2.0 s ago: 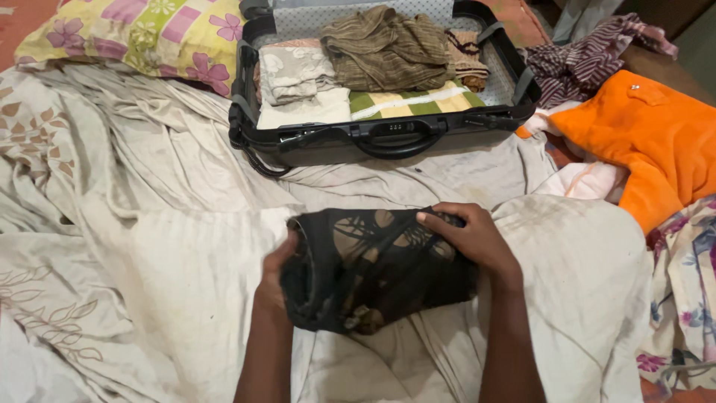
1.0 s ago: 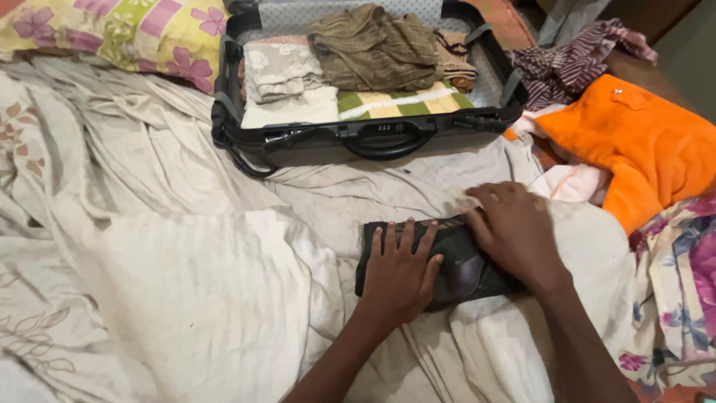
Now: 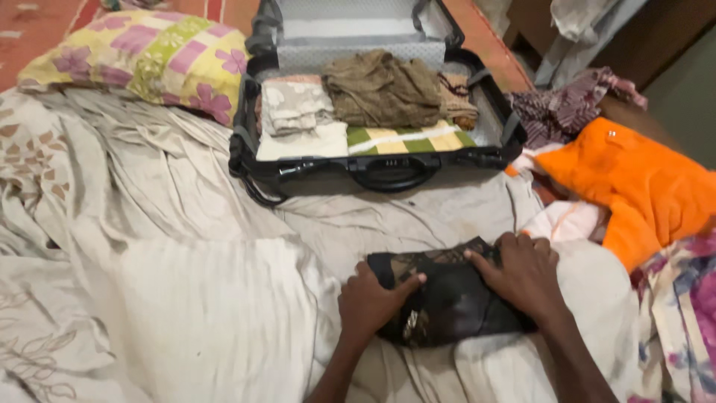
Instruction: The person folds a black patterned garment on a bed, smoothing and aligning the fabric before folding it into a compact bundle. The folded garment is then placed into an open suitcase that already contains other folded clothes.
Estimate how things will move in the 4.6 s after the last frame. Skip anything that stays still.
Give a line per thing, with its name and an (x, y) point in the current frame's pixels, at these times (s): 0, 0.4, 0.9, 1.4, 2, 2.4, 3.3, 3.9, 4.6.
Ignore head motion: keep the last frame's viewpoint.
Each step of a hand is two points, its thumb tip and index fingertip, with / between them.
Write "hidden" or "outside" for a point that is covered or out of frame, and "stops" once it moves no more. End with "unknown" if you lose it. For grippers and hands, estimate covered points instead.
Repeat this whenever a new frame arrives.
black patterned garment: (450, 296) (443, 257) (416, 107) (363, 76) outside (448, 56) (461, 46) (469, 60) (493, 46)
maroon and white checkered scarf: (565, 107) (565, 107) (565, 107) (565, 107) (565, 107) (565, 107) (565, 107) (541, 102) (513, 87)
left hand: (422, 279)/(364, 268) (423, 281)/(358, 242) (389, 176)/(322, 144) (346, 110)/(284, 83) (404, 53)/(378, 13) (450, 142)/(439, 95) (455, 150)/(439, 100) (456, 154)/(438, 107) (486, 81)/(488, 75)
right hand: (471, 258)/(503, 248) (482, 257)/(508, 245) (461, 155)/(486, 140) (402, 94)/(435, 95) (460, 92)/(476, 90) (459, 137)/(483, 128) (465, 134)/(470, 126) (530, 138)/(532, 135) outside

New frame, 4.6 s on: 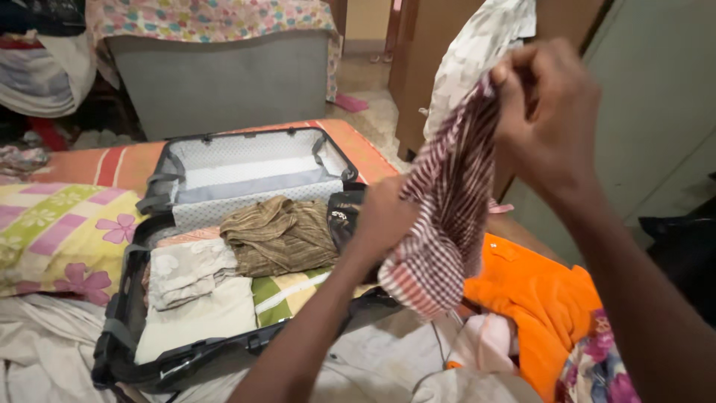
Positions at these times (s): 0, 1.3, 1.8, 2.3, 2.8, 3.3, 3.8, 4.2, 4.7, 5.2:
maroon and white checkered scarf: (447, 207) (180, 399) outside outside outside outside outside outside outside (643, 84)
left hand: (416, 197)/(418, 186) outside outside (113, 341)/(91, 302) (233, 299)/(250, 317) (194, 328)/(188, 323) outside/(261, 381) outside outside/(352, 368) (359, 334)/(348, 331)
right hand: (502, 70)/(508, 76) outside (405, 326)/(405, 299) (420, 228)/(424, 218) (352, 286)/(378, 237) (417, 321)/(414, 299) outside/(335, 384) outside/(306, 398) (395, 396)/(370, 358) outside

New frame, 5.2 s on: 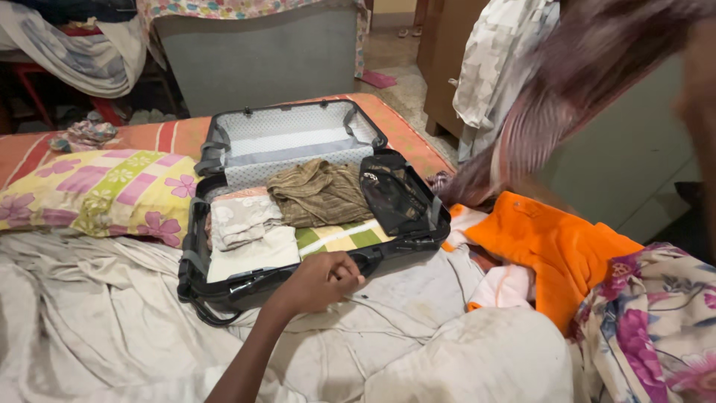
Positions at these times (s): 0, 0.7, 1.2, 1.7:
maroon and white checkered scarf: (559, 95) (571, 199) (584, 212) (584, 212)
left hand: (359, 281)/(352, 283) (351, 331)/(340, 337) (362, 338)/(352, 342) (355, 347)/(346, 353)
right hand: (661, 37)/(641, 31) (611, 168)/(598, 165) (531, 278)/(545, 256) (577, 256)/(604, 236)

